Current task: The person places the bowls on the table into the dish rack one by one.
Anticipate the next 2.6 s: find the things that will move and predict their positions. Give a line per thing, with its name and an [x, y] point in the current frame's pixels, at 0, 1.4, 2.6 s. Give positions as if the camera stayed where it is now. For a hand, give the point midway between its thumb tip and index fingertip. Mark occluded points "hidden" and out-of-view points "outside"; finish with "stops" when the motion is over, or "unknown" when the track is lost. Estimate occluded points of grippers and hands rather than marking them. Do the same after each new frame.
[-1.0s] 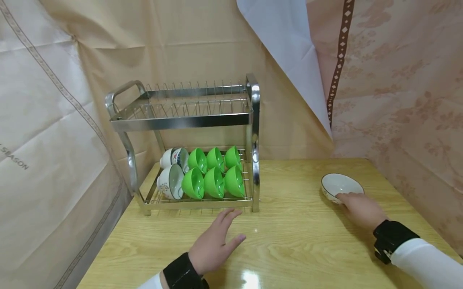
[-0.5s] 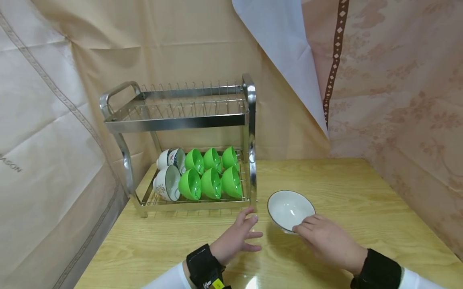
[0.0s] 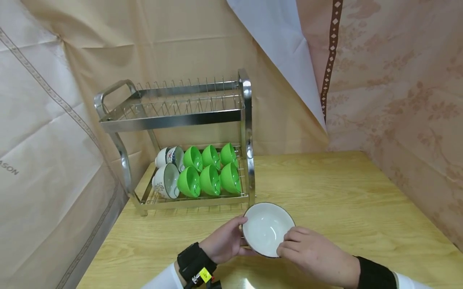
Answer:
white ceramic bowl with dark rim: [268, 230] [142, 190] [153, 177]
left hand: [253, 214] [151, 189] [157, 175]
right hand: [284, 256] [273, 245] [273, 243]

